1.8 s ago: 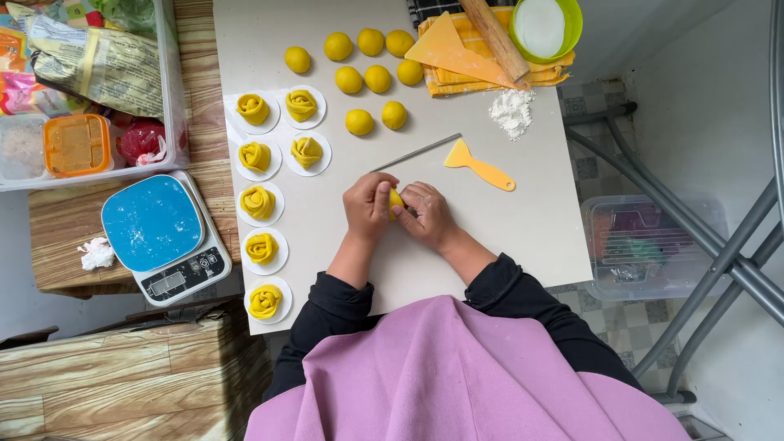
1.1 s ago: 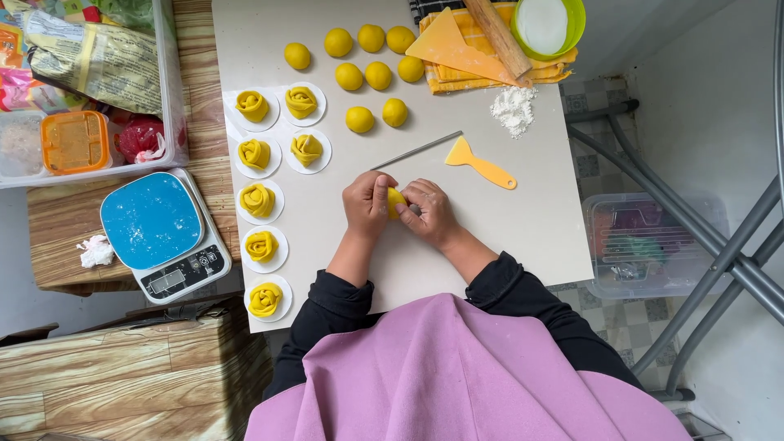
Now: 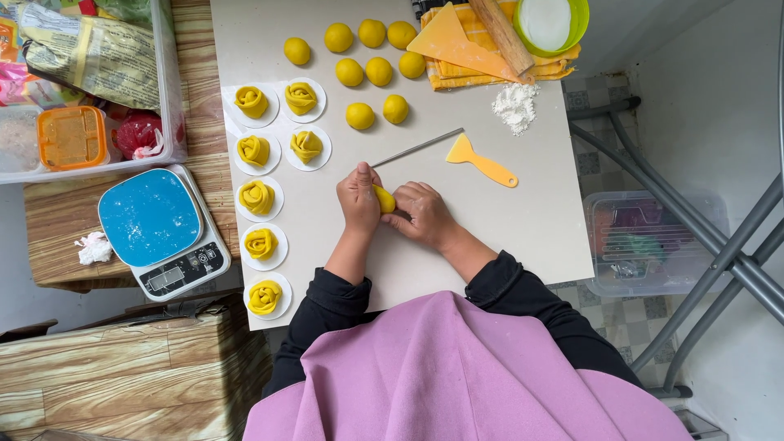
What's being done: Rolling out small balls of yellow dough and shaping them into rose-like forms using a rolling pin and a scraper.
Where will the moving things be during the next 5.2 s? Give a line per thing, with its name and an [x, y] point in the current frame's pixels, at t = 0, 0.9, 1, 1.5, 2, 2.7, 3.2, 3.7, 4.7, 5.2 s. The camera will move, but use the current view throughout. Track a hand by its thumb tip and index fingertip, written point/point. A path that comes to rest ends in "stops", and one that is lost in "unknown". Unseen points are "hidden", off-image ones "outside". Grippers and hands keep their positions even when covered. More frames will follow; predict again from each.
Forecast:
yellow dough piece: [383, 200] [392, 197] [395, 211] [387, 200] [397, 205] [388, 203] [396, 199] [388, 196] [398, 203] [394, 197]
left hand: [360, 163]/[380, 188] [380, 169]/[393, 173] [397, 174]/[398, 194] [357, 178]/[387, 181] [384, 170]/[391, 196] [370, 170]/[383, 194] [389, 181]/[400, 184] [366, 170]/[387, 184] [394, 175]/[390, 198] [381, 171]/[389, 185]
right hand: [379, 217]/[397, 212] [390, 207]/[401, 206] [391, 204]/[403, 207] [384, 207]/[392, 204] [397, 211]/[413, 208] [384, 218]/[396, 210] [394, 204]/[405, 208] [386, 209]/[399, 206] stops

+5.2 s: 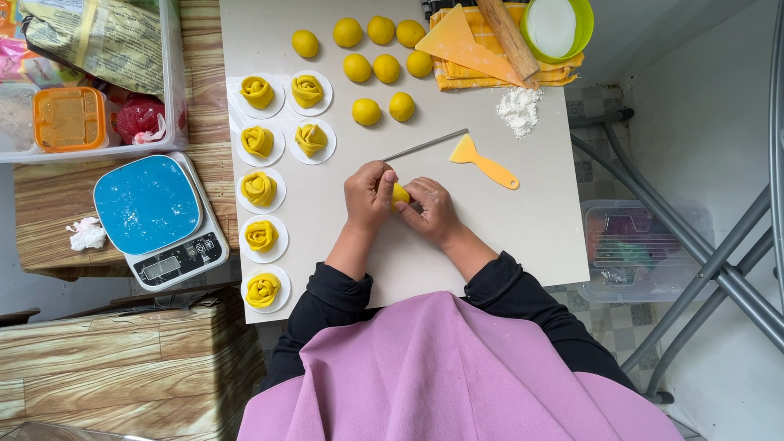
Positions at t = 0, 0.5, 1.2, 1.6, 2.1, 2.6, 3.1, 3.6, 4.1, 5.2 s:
yellow dough piece: [399, 195] [410, 200] [398, 195] [392, 195] [393, 199] [405, 194] [396, 192] [394, 199] [396, 212] [401, 198]
left hand: [389, 168]/[395, 182] [405, 173]/[410, 186] [385, 165]/[393, 185] [371, 161]/[391, 179] [368, 158]/[382, 183] [398, 169]/[399, 183] [382, 163]/[390, 185] [379, 163]/[387, 190] [400, 173]/[396, 193] [387, 180]/[398, 183]

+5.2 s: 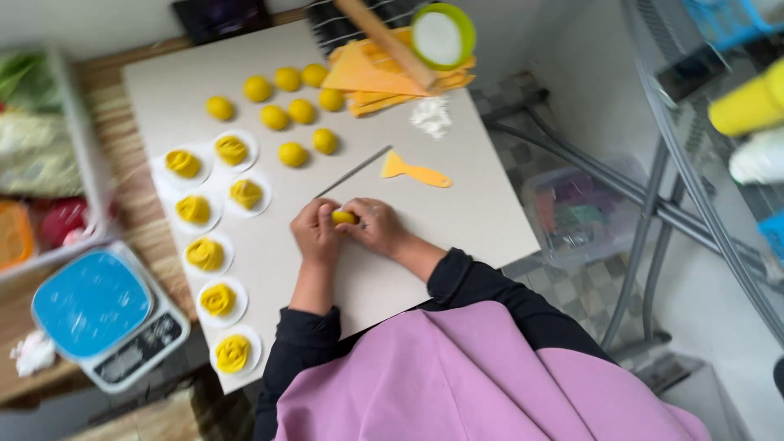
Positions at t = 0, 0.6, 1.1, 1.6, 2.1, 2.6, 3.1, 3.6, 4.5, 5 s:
yellow dough piece: [344, 218] [347, 219] [346, 219] [351, 213] [350, 213] [357, 216] [363, 227] [371, 219] stops
left hand: [325, 204]/[339, 205] [319, 209]/[342, 213] [323, 203]/[335, 219] [333, 197]/[344, 213] [341, 200]/[345, 201] [346, 198]/[350, 216] [361, 201]/[359, 209] [377, 239]/[360, 207] [390, 261]/[374, 218] [390, 259]/[366, 218]
right hand: [336, 228]/[344, 215] [354, 226]/[358, 220] [358, 229]/[360, 223] [366, 222]/[370, 219] [360, 221]/[364, 219] [365, 223]/[367, 218] [366, 213]/[373, 220] [371, 216]/[365, 201] [382, 246]/[373, 217] [384, 240]/[373, 212]

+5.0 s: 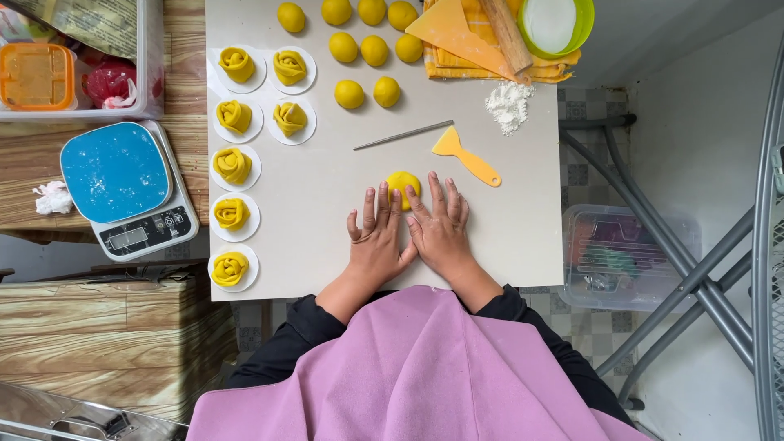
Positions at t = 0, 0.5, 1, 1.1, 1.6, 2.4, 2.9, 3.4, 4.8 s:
wooden rolling pin: [501, 20] [501, 20] [501, 20] outside [433, 80] [403, 186] [403, 181] [403, 182] [402, 169]
left hand: [410, 240]/[398, 193] [405, 229]/[380, 180] [407, 215]/[376, 156] [407, 212]/[375, 155] [372, 203]/[334, 161] [384, 166]/[360, 137] [381, 155]/[357, 122] [384, 153]/[355, 115] [394, 132]/[351, 86]
right hand: [410, 220]/[406, 188] [420, 200]/[427, 167] [486, 80]/[500, 48] [500, 60]/[516, 32] [466, 141]/[480, 110] [413, 190]/[413, 154] [420, 157]/[415, 125] [425, 158]/[417, 125] [410, 131]/[429, 84]

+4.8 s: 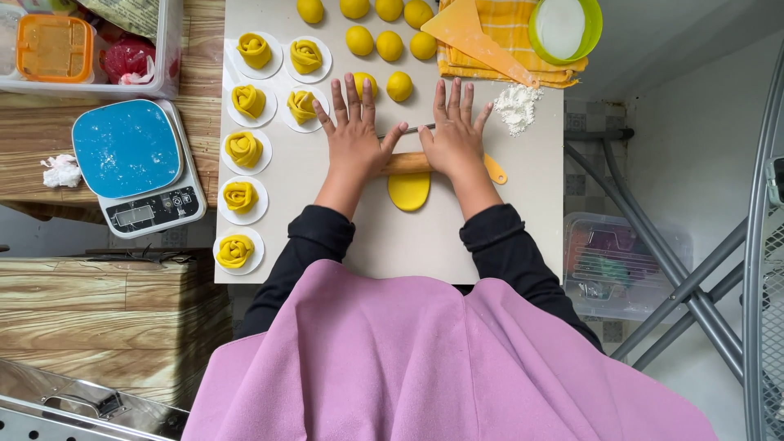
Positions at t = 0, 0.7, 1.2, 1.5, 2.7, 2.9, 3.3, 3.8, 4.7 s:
wooden rolling pin: [410, 163] [409, 193] [451, 171] [448, 180] [505, 172] [509, 169] [503, 169] [419, 200] [424, 196]
left hand: [406, 125]/[366, 78] [410, 198]/[378, 149] [394, 200]/[367, 160] [409, 207]/[380, 165] [420, 172]/[418, 167] [419, 176]/[418, 172] [402, 187]/[386, 157] [394, 182]/[374, 147] [406, 196]/[389, 160]
right hand: [421, 126]/[441, 81] [426, 187]/[433, 154] [466, 195]/[481, 173] [461, 202]/[476, 179] [501, 206]/[515, 179] [502, 205]/[516, 180] [500, 205]/[513, 177] [432, 218]/[433, 194] [437, 215]/[448, 180]

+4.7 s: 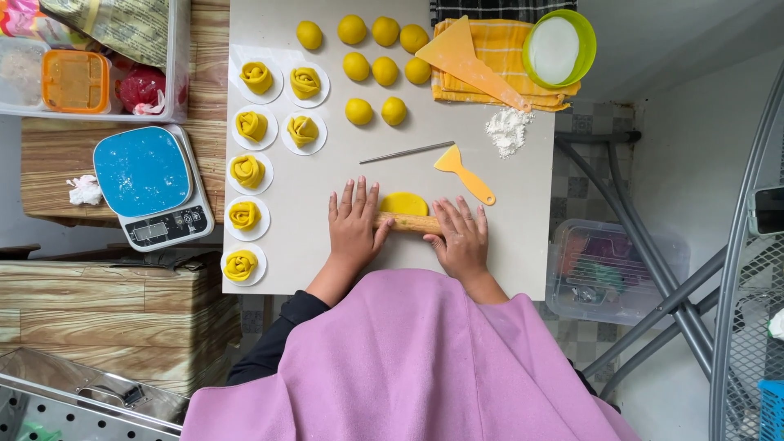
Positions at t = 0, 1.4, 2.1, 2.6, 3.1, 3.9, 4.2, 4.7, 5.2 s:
wooden rolling pin: [408, 223] [402, 225] [404, 213] [410, 193] [403, 209] [402, 224] [405, 208] [409, 198] [401, 220]
left hand: [393, 219]/[378, 186] [387, 237]/[369, 208] [392, 199]/[368, 160] [393, 164]/[360, 123] [386, 199]/[367, 165] [383, 227]/[366, 194] [386, 197]/[367, 163] [386, 176]/[364, 144] [386, 226]/[367, 192]
right hand: [422, 237]/[433, 204] [420, 236]/[427, 214] [420, 209]/[432, 179] [427, 171]/[436, 140] [423, 206]/[430, 177] [419, 241]/[430, 210] [418, 210]/[433, 177] [420, 184]/[431, 155] [415, 239]/[430, 205]

